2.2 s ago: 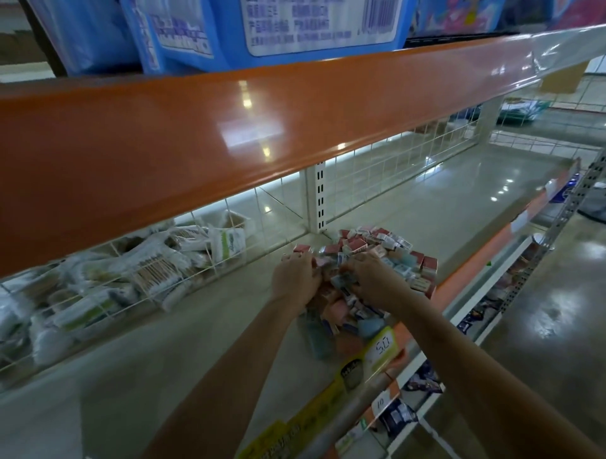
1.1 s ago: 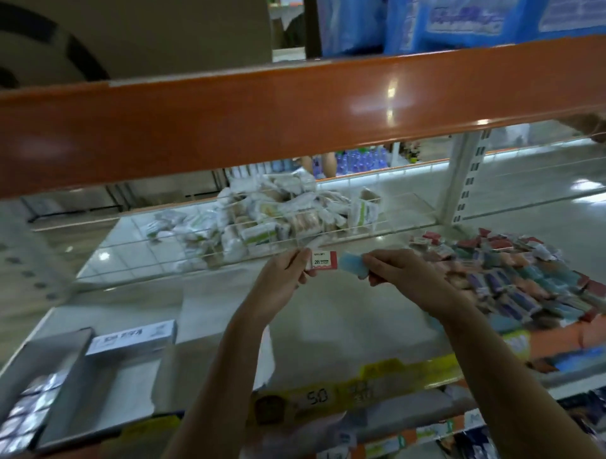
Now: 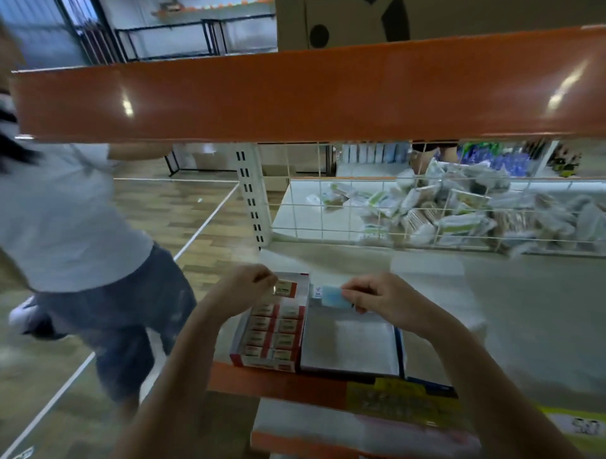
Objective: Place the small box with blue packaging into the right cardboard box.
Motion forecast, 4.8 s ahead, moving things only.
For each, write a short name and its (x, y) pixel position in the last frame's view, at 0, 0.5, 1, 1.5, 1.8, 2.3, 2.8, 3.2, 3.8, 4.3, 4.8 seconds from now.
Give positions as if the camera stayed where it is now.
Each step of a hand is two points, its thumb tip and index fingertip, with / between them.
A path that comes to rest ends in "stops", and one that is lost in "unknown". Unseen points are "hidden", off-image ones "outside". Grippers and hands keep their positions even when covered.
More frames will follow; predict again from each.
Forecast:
red and white eraser: (284, 288) (294, 296) stops
light blue eraser: (335, 297) (329, 305) (325, 320) (324, 326) (322, 328) (320, 326) (316, 347) (312, 356) (314, 364) (321, 362) (321, 362)
left hand: (275, 276)/(277, 284) (286, 282)/(289, 287) (288, 286)/(290, 288) (290, 294)/(292, 293) (289, 290)/(293, 288) (294, 295)/(298, 292) (297, 298)/(307, 290) (312, 319)/(309, 321) (320, 318)/(318, 317) (446, 283)/(443, 273) outside
right hand: (341, 292)/(333, 296) (334, 297)/(328, 300) (329, 310)/(323, 314) (326, 317)/(321, 319) (325, 318)/(320, 320) (323, 317)/(318, 319) (318, 334)/(311, 335) (322, 344)/(312, 341) (318, 350)/(313, 342) (451, 295)/(439, 279) outside

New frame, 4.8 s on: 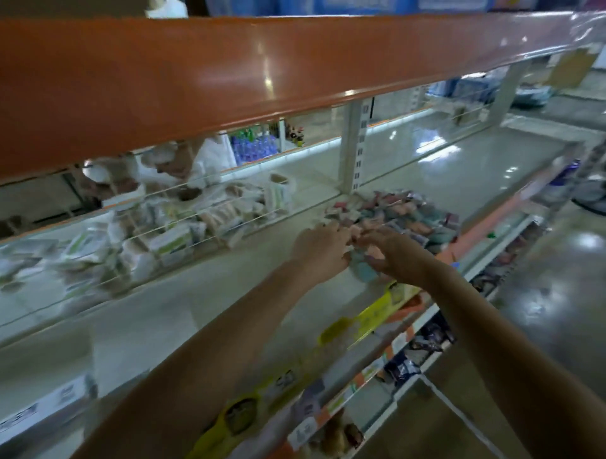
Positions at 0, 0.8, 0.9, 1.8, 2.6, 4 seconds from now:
red and white eraser: hidden hidden hidden (339, 252) (266, 260) outside
small blue and white boxed eraser: hidden hidden hidden (396, 232) (293, 254) outside
left hand: (350, 251)/(348, 230) (349, 251)/(345, 236) (349, 255)/(344, 235) (338, 258)/(338, 245) (272, 274)/(265, 253) outside
right hand: (367, 260)/(358, 241) (399, 232)/(397, 222) (400, 233)/(397, 221) (404, 226)/(396, 228) (301, 250)/(288, 245) outside

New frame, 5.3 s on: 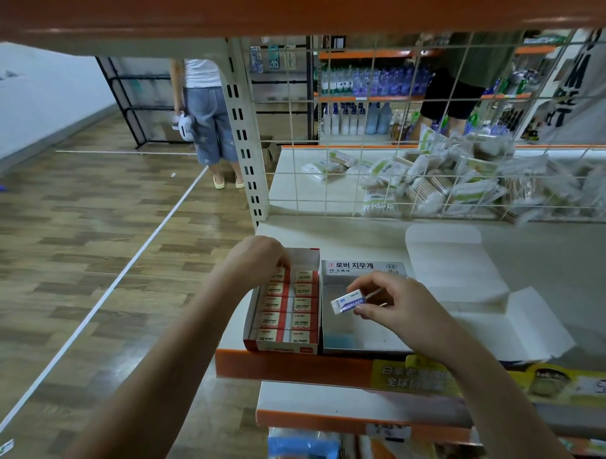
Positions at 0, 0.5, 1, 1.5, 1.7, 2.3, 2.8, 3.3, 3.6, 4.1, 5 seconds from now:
small blue and white boxed eraser: (347, 302) (342, 304) (354, 292) (467, 299) (481, 320) (451, 348) (444, 357) stops
left hand: (278, 261)/(291, 268) (281, 260)/(284, 267) (296, 261)/(293, 261) (404, 281)/(425, 270) (421, 298)/(452, 295) (429, 306)/(437, 321) (429, 303)/(443, 319) (491, 291)/(501, 299) outside outside outside
right hand: (353, 306)/(345, 293) (347, 306)/(338, 295) (359, 295)/(349, 282) (469, 310)/(465, 293) (483, 328)/(482, 313) (453, 345)/(445, 334) (450, 343)/(433, 340) (483, 320)/(470, 308) outside outside outside

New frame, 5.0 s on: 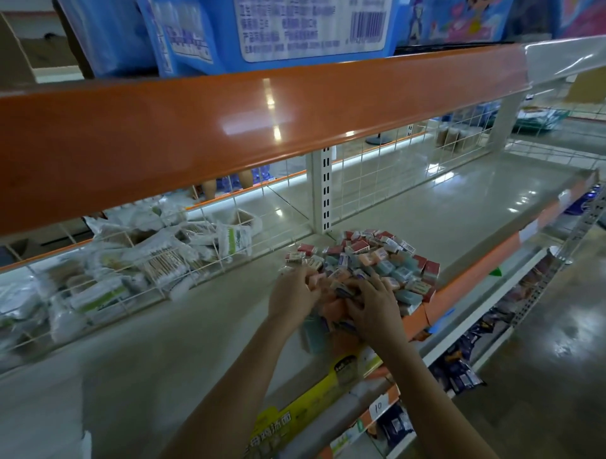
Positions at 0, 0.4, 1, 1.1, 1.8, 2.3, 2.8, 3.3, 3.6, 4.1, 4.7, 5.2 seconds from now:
pink eraser: (315, 280) (270, 293) (9, 425) outside outside outside outside outside outside outside outside outside
small blue and white boxed eraser: (347, 292) (309, 296) (90, 391) (53, 419) outside outside outside outside outside stops
left hand: (321, 282)/(316, 272) (259, 297)/(270, 284) outside/(1, 437) outside outside outside outside outside outside outside outside outside
right hand: (347, 295)/(349, 279) (311, 308)/(310, 290) (94, 407)/(60, 395) (51, 441)/(21, 423) outside outside outside outside outside outside outside outside

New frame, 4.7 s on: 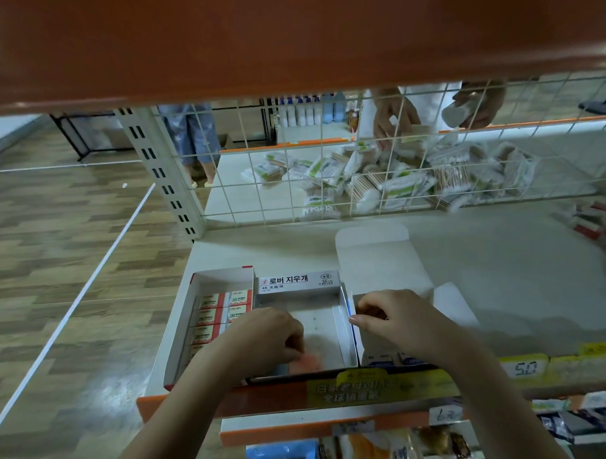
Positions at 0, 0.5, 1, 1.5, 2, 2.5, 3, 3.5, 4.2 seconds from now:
pink eraser: hidden hidden hidden hidden hidden outside (539, 251) (328, 287) (296, 304)
pink eraser: hidden hidden hidden hidden hidden outside (578, 248) (361, 294) (336, 338)
left hand: (306, 349)/(304, 345) (348, 292)/(341, 283) outside outside outside outside (508, 237)/(530, 257) (309, 278)/(323, 292) (281, 296)/(293, 307)
right hand: (344, 313)/(358, 324) (370, 294)/(365, 289) outside/(603, 247) outside outside outside outside (381, 306)/(371, 285) (332, 333)/(315, 321)

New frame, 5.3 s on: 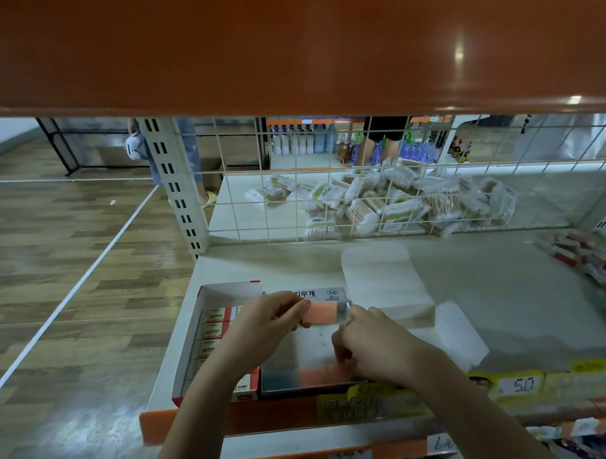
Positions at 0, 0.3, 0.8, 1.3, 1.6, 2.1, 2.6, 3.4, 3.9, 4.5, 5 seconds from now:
pink eraser: (320, 312) (322, 315) (339, 348) (343, 353) (352, 357) stops
pink eraser: hidden hidden hidden hidden hidden hidden hidden outside outside (524, 265) (400, 298)
small blue and white boxed eraser: hidden hidden hidden hidden hidden hidden hidden outside outside (570, 276) (441, 320)
left hand: (308, 301)/(317, 314) (311, 305)/(319, 318) (338, 331)/(340, 333) (341, 343)/(345, 339) (346, 339)/(349, 340) (499, 280)/(482, 268) outside outside outside (521, 269)/(521, 259) (393, 299)/(396, 292)
right hand: (347, 348)/(330, 346) (344, 349)/(328, 348) (361, 323)/(365, 313) (368, 329)/(371, 339) (366, 328)/(369, 338) (497, 301)/(486, 289) outside outside outside (576, 286)/(571, 270) (444, 318)/(433, 309)

